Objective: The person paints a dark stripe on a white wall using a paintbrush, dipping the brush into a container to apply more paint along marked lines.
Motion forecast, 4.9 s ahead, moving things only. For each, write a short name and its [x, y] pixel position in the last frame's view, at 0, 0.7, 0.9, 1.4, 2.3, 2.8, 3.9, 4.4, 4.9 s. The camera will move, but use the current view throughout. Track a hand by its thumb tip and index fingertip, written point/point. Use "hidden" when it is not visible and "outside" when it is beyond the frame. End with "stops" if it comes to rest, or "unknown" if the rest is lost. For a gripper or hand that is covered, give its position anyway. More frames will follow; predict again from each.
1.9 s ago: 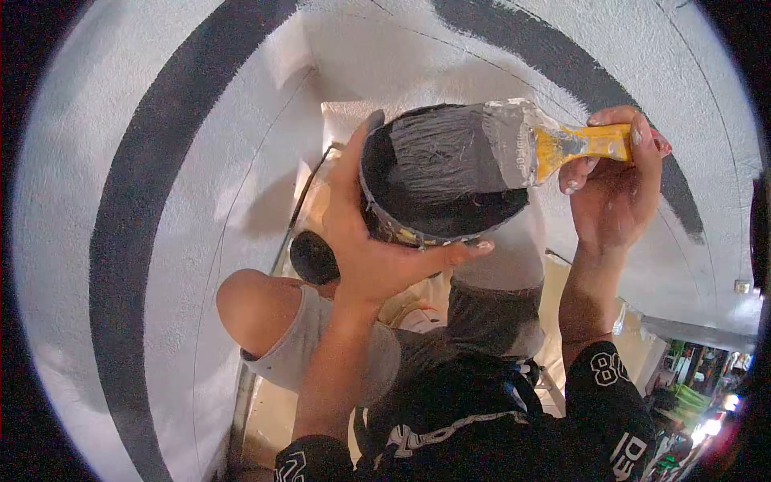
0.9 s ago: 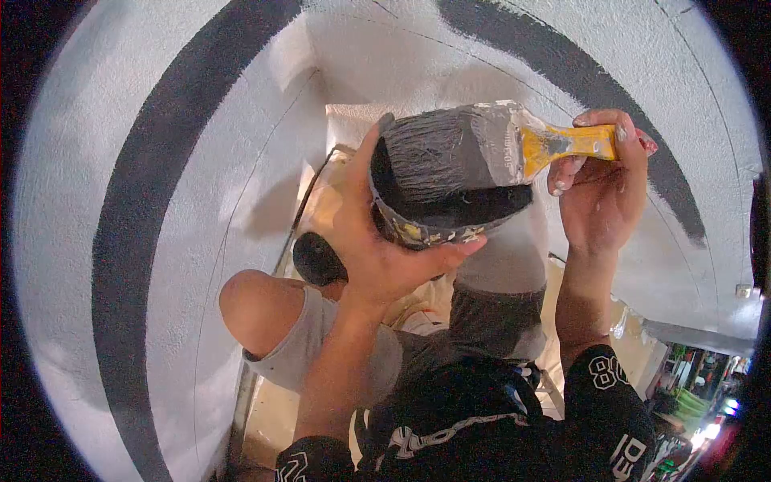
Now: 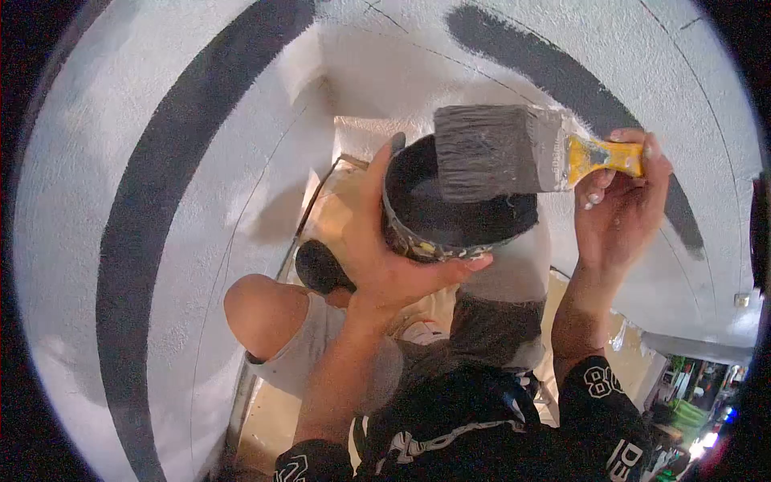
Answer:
paintbrush with yellow handle: [548, 151] [506, 174] [507, 173] [504, 172] [495, 157] [501, 155] stops
left hand: [489, 264]/[390, 144] [486, 261]/[387, 147] [487, 259]/[391, 147] [489, 265]/[390, 146] [478, 258]/[377, 144] [485, 262]/[391, 142] [487, 296]/[375, 140] [485, 296]/[378, 148] [484, 268]/[376, 145]
right hand: [655, 148]/[622, 137] [610, 137]/[568, 142] [605, 137]/[566, 142] [608, 141]/[568, 144] [601, 147]/[577, 146] [606, 143]/[573, 143] [604, 138]/[571, 145] [602, 151]/[576, 131] [605, 136]/[571, 142]

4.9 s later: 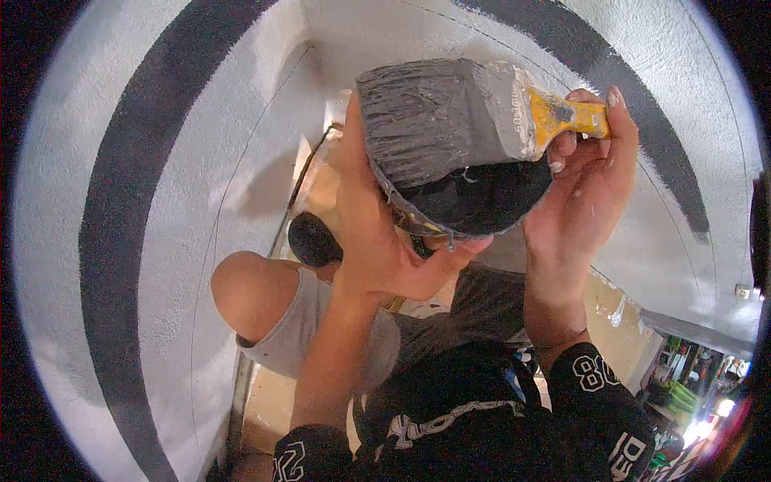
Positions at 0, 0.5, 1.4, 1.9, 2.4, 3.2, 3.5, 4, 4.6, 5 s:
paintbrush with yellow handle: [505, 112] [504, 112] [506, 109] [502, 113] [542, 109] [461, 145] [486, 204] [530, 125] outside outside
round black paint container: [461, 174] [461, 173] [462, 168] [458, 167] [431, 145] [395, 166] [390, 155] [375, 143] [291, 126] [310, 173]
left hand: [487, 244]/[357, 103] [486, 240]/[362, 99] [487, 238]/[364, 98] [495, 239]/[368, 100] [462, 203]/[334, 92] [423, 219]/[295, 116] [417, 206]/[302, 108] [419, 194]/[286, 104] [356, 151]/[230, 109] [353, 199]/[305, 149]
right hand: [625, 99]/[588, 102] [623, 98]/[589, 104] [627, 100]/[592, 101] [619, 96]/[584, 100] [645, 122]/[611, 108] [520, 344]/[576, 217] [607, 347]/[621, 218] [700, 162]/[639, 107] [411, 50]/[412, 2] [434, 42]/[432, 6]

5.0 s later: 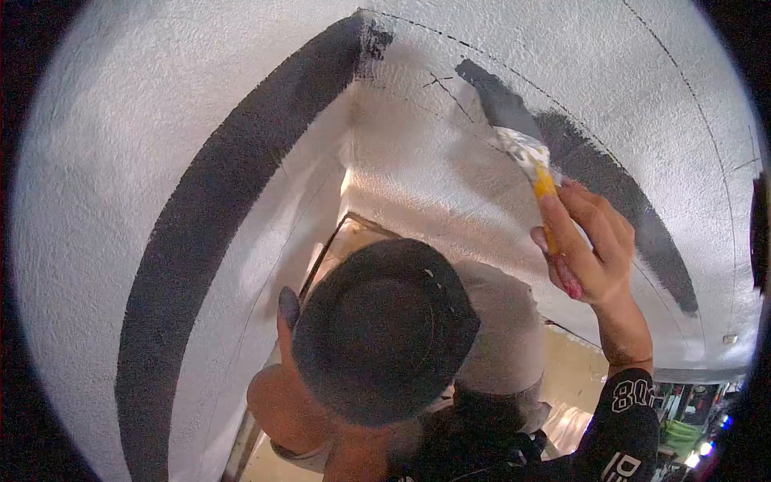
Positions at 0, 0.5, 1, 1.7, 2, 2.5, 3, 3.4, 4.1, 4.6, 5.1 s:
paintbrush with yellow handle: [526, 152] [496, 134] [538, 165] [555, 173] [570, 170] [577, 194] [619, 223] [589, 214] [607, 227] [617, 221] [604, 219]
round black paint container: [384, 331] [368, 340] [361, 343] [355, 341] [349, 340] [353, 334] [351, 329] [361, 313] [356, 316] [356, 308] [360, 308]
left hand: [426, 357]/[380, 309] [407, 356]/[348, 316] [411, 350]/[322, 308] [393, 352]/[319, 315] [396, 359]/[315, 315] [410, 337]/[315, 296] [416, 339]/[327, 304] [413, 328]/[340, 295] [408, 333]/[343, 301] [406, 329]/[335, 300] [395, 323]/[337, 300]
right hand: [530, 229]/[545, 203] [512, 222]/[520, 189] [549, 241]/[558, 218] [565, 252]/[575, 230] [574, 244]/[587, 222] [578, 266]/[592, 246] [610, 288]/[628, 267] [596, 281]/[604, 267] [605, 289]/[618, 276] [615, 281]/[626, 266] [607, 281]/[617, 268]

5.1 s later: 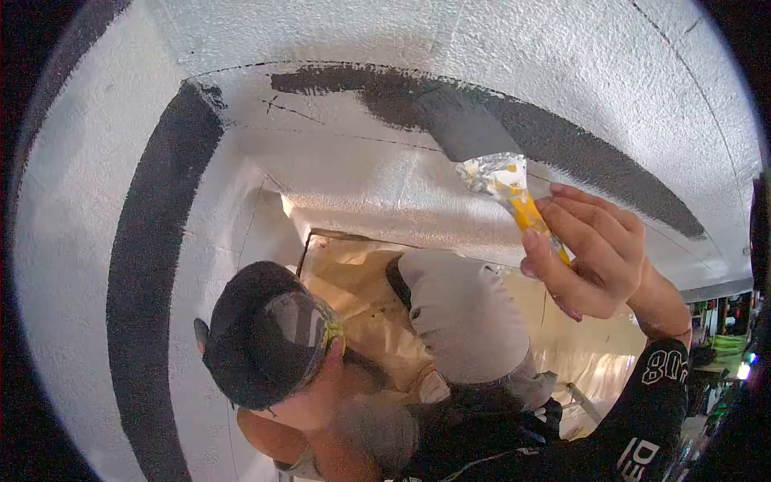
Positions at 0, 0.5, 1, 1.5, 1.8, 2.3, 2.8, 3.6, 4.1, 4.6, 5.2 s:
paintbrush with yellow handle: [496, 175] [551, 193] [542, 172] [480, 184] [465, 154] [464, 176] [505, 175] [499, 175] [441, 145] [390, 136] [312, 142]
round black paint container: [272, 334] [273, 333] [272, 336] [273, 336] [272, 340] [278, 336] [275, 337] [280, 338] [278, 342] [267, 344] [262, 358]
left hand: [319, 339]/[242, 333] [342, 337]/[251, 322] [337, 337]/[254, 328] [333, 340]/[253, 325] [318, 344]/[240, 337] [318, 351]/[245, 344] [334, 340]/[251, 332] [318, 349]/[241, 344] [318, 349]/[236, 349] [338, 350]/[232, 342] [324, 365]/[216, 347]
right hand: [529, 254]/[533, 236] [566, 273]/[578, 252] [560, 247]/[569, 225] [523, 257]/[519, 243] [508, 234]/[506, 213] [504, 259]/[506, 232] [536, 252]/[540, 229] [529, 263]/[535, 242] [495, 222]/[483, 201] [451, 216]/[434, 191] [389, 213]/[358, 194]

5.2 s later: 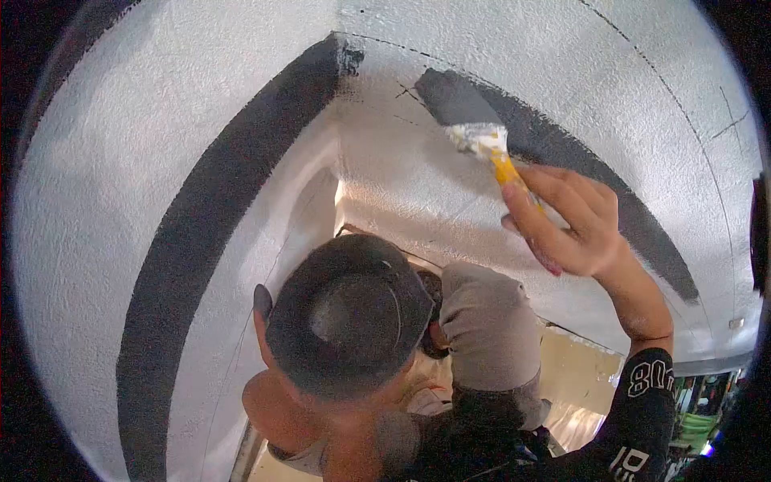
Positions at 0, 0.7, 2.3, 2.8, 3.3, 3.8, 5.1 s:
paintbrush with yellow handle: [481, 140] [492, 145] [484, 133] [461, 123] [452, 118] [444, 130] [481, 140]
round black paint container: [348, 318] [348, 319] [344, 324] [334, 326] [345, 324] [347, 326] [336, 334]
left hand: [401, 337]/[306, 296] [385, 337]/[311, 307] [412, 338]/[297, 293] [349, 346]/[270, 291] [267, 320]/[296, 274] [396, 345]/[327, 302] [389, 341]/[311, 290]
right hand: [516, 210]/[515, 188] [526, 216]/[524, 192] [511, 204]/[508, 178] [493, 194]/[486, 166] [486, 193]/[471, 159] [482, 206]/[474, 174] [502, 215]/[503, 193]

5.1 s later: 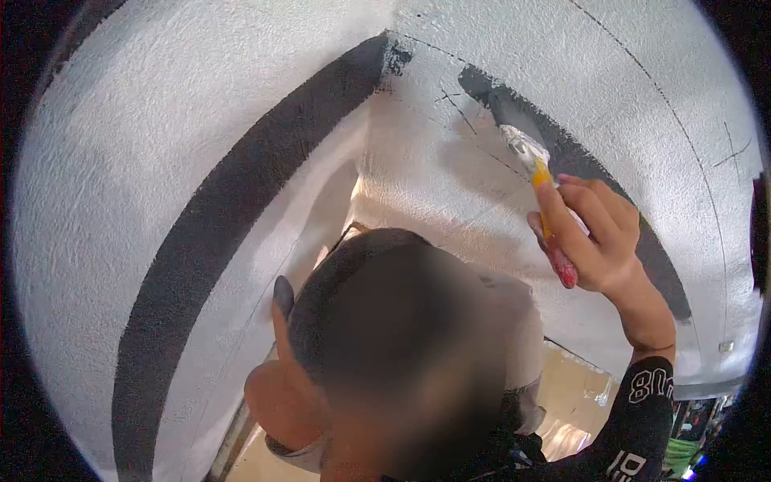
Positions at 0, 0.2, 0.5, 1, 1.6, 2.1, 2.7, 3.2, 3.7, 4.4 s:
paintbrush with yellow handle: [525, 148] [509, 133] [495, 135] [515, 143] [502, 136] [469, 112] [458, 101] [458, 108] [477, 116] [452, 99]
round black paint container: [376, 317] [370, 319] [370, 321] [367, 322] [365, 324] [363, 324] [363, 327] [361, 328] [365, 323] [365, 323]
left hand: [425, 328]/[358, 271] [433, 345]/[380, 295] [409, 330]/[357, 283] [382, 336]/[347, 289] [391, 336]/[349, 301] [406, 335]/[345, 292] [415, 348]/[366, 302] [414, 344]/[312, 300] [408, 347]/[333, 295] [409, 346]/[349, 300]
right hand: [535, 216]/[543, 195] [523, 204]/[527, 175] [506, 201]/[513, 181] [530, 214]/[536, 190] [523, 210]/[521, 184] [495, 190]/[492, 160] [484, 172]/[475, 142] [492, 183]/[480, 151] [507, 190]/[497, 161] [487, 172]/[473, 141]

